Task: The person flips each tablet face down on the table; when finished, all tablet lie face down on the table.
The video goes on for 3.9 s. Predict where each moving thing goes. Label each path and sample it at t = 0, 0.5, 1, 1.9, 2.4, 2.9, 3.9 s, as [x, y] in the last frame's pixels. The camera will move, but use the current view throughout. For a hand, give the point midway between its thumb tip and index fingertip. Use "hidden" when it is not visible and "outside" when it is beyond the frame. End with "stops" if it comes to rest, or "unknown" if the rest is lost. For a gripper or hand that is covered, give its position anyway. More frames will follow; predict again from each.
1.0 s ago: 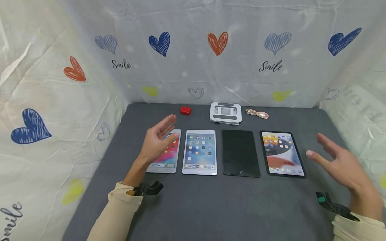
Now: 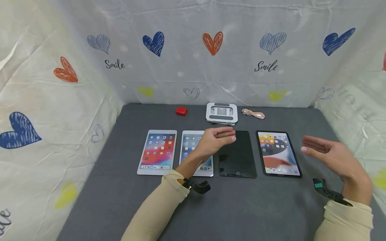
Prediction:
gray tablet with thin black bezel: [279, 153] [279, 153] [279, 153] [286, 154] [300, 154] [301, 151] [285, 149]
left hand: [233, 134] [249, 143] [258, 148] [269, 153] [274, 147] [284, 134] [279, 130]
right hand: [301, 143] [296, 148] [296, 152] [304, 147] unknown

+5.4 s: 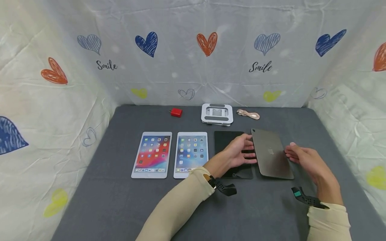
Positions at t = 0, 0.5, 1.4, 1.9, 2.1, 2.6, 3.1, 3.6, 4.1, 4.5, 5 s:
space gray tablet with unlit screen: [233, 155] [233, 155] [233, 155] [233, 155] [233, 155] [233, 155] [234, 155] [249, 154] [255, 153] [252, 150] [246, 149]
left hand: [254, 140] [256, 142] [226, 139] [208, 138] [207, 141] [211, 145] [214, 145] [227, 148] [231, 139] [236, 132] [239, 130]
right hand: [287, 146] [291, 145] [287, 145] [267, 146] [258, 148] [250, 150] [252, 147] [263, 144] [270, 141] [263, 137] [251, 133]

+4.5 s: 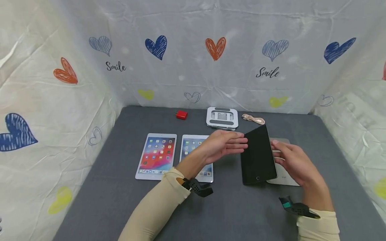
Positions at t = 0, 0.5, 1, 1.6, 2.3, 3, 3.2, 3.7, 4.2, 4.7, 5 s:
space gray tablet with unlit screen: [258, 155] [252, 153] [243, 151] [234, 153] [232, 156] [240, 159] stops
left hand: [242, 136] [245, 134] [236, 133] [220, 135] [215, 143] [225, 147] [226, 147] [220, 147] [196, 144] [179, 145] [177, 147]
right hand: [269, 142] [258, 138] [245, 137] [245, 144] [248, 152] [255, 153] [256, 153] [253, 151] [233, 152] [221, 151] [218, 152]

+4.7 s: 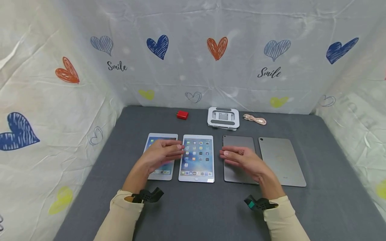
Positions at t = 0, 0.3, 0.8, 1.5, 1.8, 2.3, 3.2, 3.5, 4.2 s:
white and gold tablet with blue wallpaper: [197, 158] [197, 158] [197, 158] [198, 157] [201, 157] [209, 156] [216, 153] [212, 151] [204, 149]
left hand: [180, 145] [178, 147] [180, 148] [182, 147] [185, 148] [184, 146] [207, 137] [208, 134] [198, 130]
right hand: [222, 151] [219, 152] [215, 153] [217, 149] [218, 148] [226, 145] [228, 138] [221, 137] [208, 137]

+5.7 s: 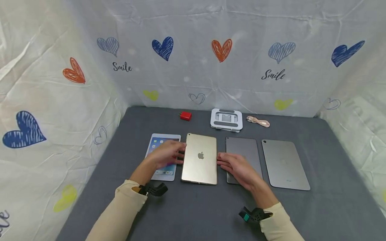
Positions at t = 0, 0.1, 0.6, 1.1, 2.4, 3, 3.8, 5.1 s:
white and gold tablet with red wallpaper: [161, 157] [161, 157] [161, 157] [161, 157] [161, 157] [164, 156] [180, 154] [164, 148]
left hand: [186, 146] [186, 147] [188, 148] [172, 144] [142, 147] [147, 145] [171, 137] [159, 129]
right hand: [218, 155] [219, 155] [220, 155] [216, 151] [178, 152] [181, 147] [192, 141] [171, 135]

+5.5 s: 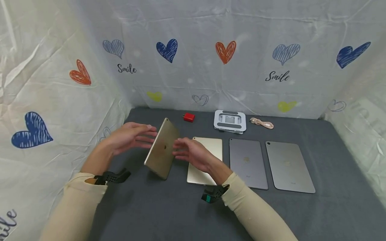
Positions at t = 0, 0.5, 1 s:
left hand: [153, 129] [148, 139] unknown
right hand: [175, 142] [178, 150] unknown

